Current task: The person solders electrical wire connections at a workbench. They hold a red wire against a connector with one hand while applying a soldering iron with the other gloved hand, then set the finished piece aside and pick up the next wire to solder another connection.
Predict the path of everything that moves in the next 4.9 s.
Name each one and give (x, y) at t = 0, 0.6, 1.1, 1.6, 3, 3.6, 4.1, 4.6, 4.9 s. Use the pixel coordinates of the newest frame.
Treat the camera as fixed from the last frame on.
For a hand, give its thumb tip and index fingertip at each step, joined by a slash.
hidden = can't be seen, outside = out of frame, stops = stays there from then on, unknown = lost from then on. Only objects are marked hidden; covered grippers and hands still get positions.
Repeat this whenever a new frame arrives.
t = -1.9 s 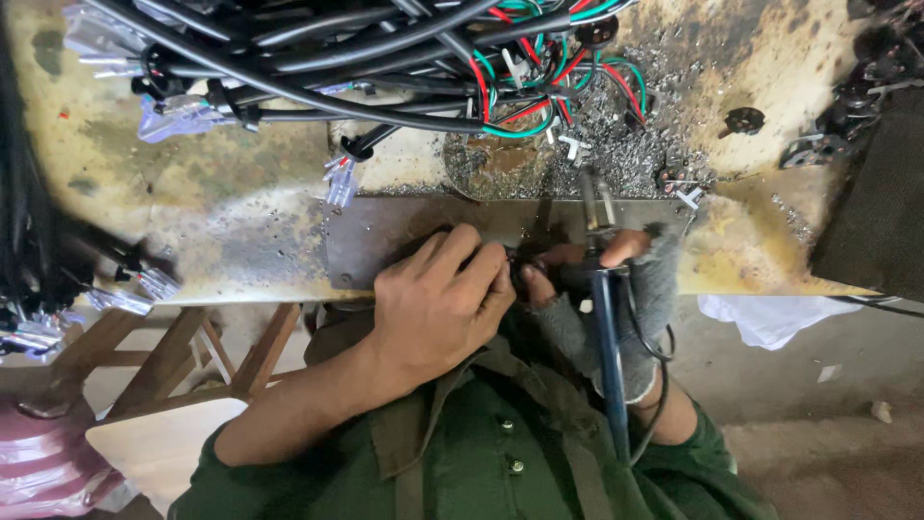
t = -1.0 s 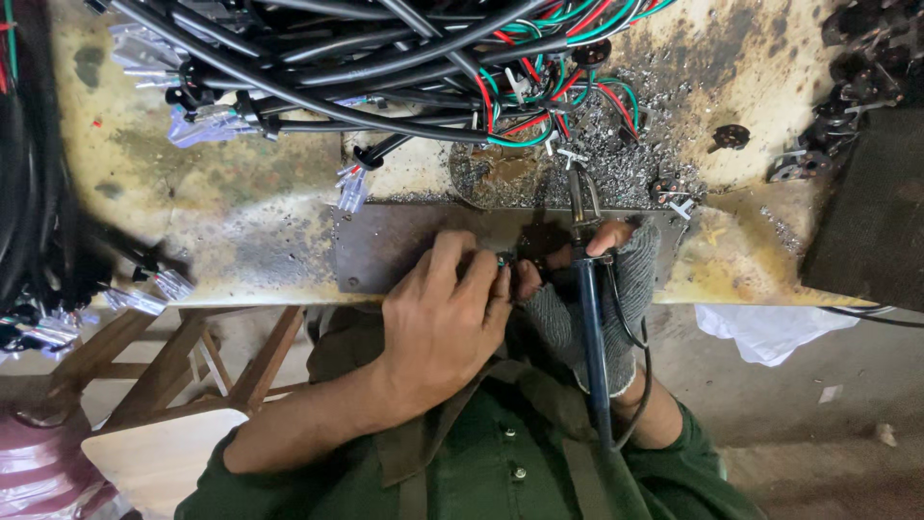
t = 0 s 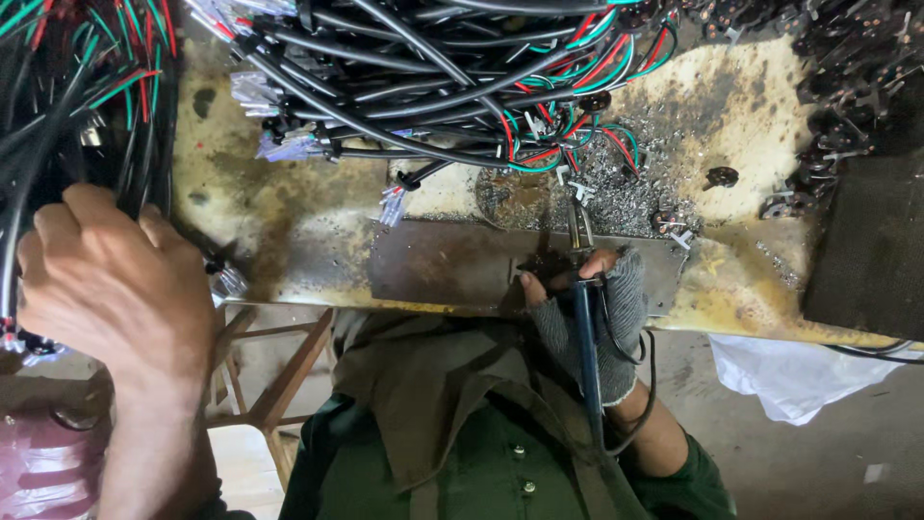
blue-handled soldering iron: (585, 306) (589, 308) (597, 323) (593, 322) (592, 326) (569, 340) (573, 395) (604, 390) (592, 403)
black cable with red and green wires: (20, 217) (75, 202) (125, 188) (505, 315) (498, 282) (477, 289) (496, 297) (505, 296) (506, 297)
left hand: (144, 247)/(114, 247) (29, 260)/(55, 255) (262, 309)/(262, 295) (504, 332)/(495, 324) (507, 278)/(495, 273) (494, 288)/(485, 281) (509, 298)/(501, 286) (514, 304)/(500, 291) (517, 299)/(502, 288)
right hand: (527, 280)/(580, 272) (535, 276)/(590, 272) (558, 306)/(587, 285) (554, 301)/(590, 286) (532, 298)/(572, 293) (526, 324)/(571, 294) (559, 354)/(570, 349) (565, 352)/(575, 351) (570, 353)/(579, 351)

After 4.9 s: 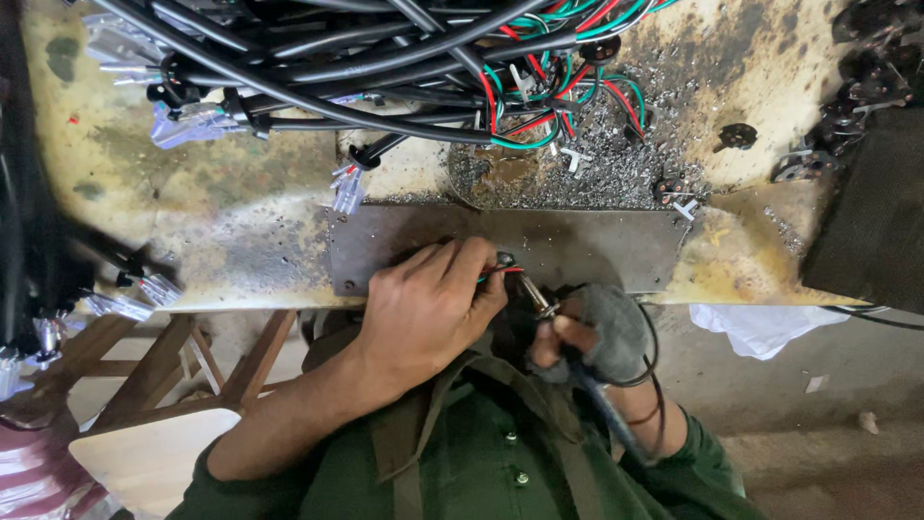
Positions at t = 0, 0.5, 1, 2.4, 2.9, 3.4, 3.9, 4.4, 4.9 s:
blue-handled soldering iron: (577, 367) (574, 368) (572, 371) (550, 312) (581, 310) (578, 300) (552, 321) (543, 317) (563, 330)
black cable with red and green wires: (488, 273) (489, 273) (488, 273) (476, 277) (501, 273) (446, 249) (446, 283) (445, 301) (463, 280)
round black connector: (505, 260) (505, 260) (505, 260) hidden (497, 260) (485, 241) (488, 268) (477, 266) (484, 262)
left hand: (500, 275)/(483, 264) (503, 273)/(483, 265) (501, 275)/(485, 266) (488, 289)/(477, 256) (494, 278)/(491, 263) (459, 227)/(444, 237) (467, 264)/(451, 280) (477, 307)/(472, 302) (479, 273)/(463, 277)
right hand: (553, 317)/(563, 316) (558, 320)/(568, 323) (555, 329)/(563, 332) (503, 285)/(542, 283) (512, 278)/(538, 274) (503, 268)/(561, 258) (479, 310)/(525, 285) (488, 305)/(529, 284) (527, 310)/(565, 287)

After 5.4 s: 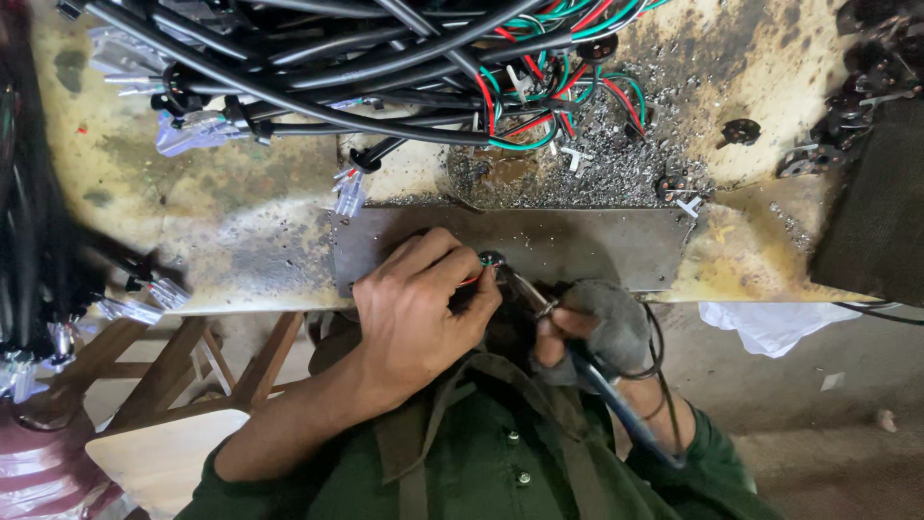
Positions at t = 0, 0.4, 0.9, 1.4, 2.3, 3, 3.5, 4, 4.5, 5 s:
blue-handled soldering iron: (583, 358) (572, 367) (591, 360) (597, 359) (605, 341) (610, 296) (691, 281) (608, 300) (594, 300) (603, 278)
black cable with red and green wires: (471, 277) (473, 277) (473, 276) (473, 274) (471, 274) (466, 273) (493, 272) (506, 266) (486, 272) hidden
round black connector: (491, 260) (491, 260) (491, 260) (491, 260) (491, 260) (491, 260) (491, 260) (520, 255) (520, 252) hidden
round black connector: (670, 188) (670, 188) (670, 188) (670, 188) (670, 188) hidden hidden (570, 260) (557, 252) (536, 232)
left hand: (490, 272)/(471, 276) (491, 270)/(471, 277) (491, 270)/(471, 271) (487, 269)/(468, 274) (485, 270)/(464, 275) (484, 263)/(464, 271) (504, 268)/(488, 273) (511, 272)/(493, 276) (511, 268)/(479, 263) (291, 144)/(287, 45)
right hand: (551, 318)/(565, 311) (540, 315)/(555, 315) (555, 319)/(568, 317) (550, 322)/(564, 314) (566, 317)/(597, 289) (628, 279)/(605, 244) (609, 262)/(685, 239) (538, 272)/(601, 263) (532, 263)/(579, 264) (547, 240)/(607, 242)

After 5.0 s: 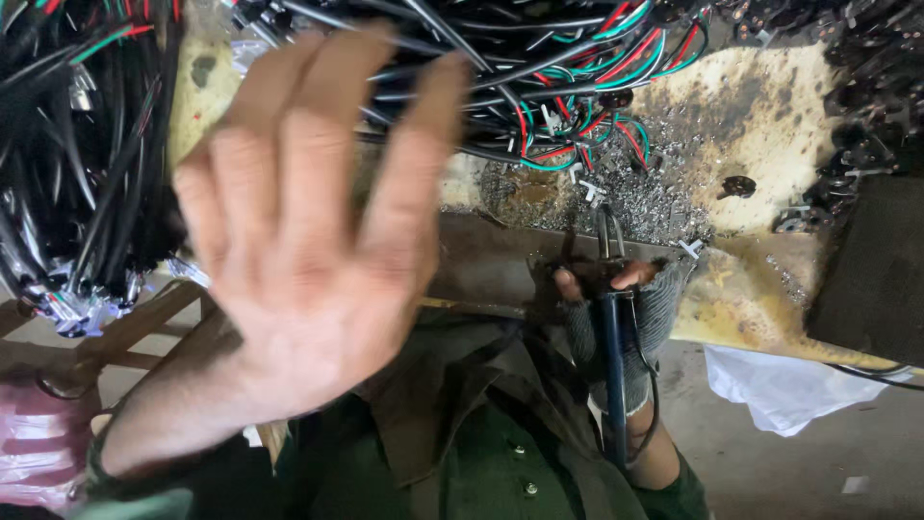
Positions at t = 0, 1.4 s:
round black connector: (552, 263) (542, 283)
left hand: (364, 142)/(383, 64) (504, 306)/(516, 286)
right hand: (561, 274)/(617, 281) (551, 304)/(607, 289)

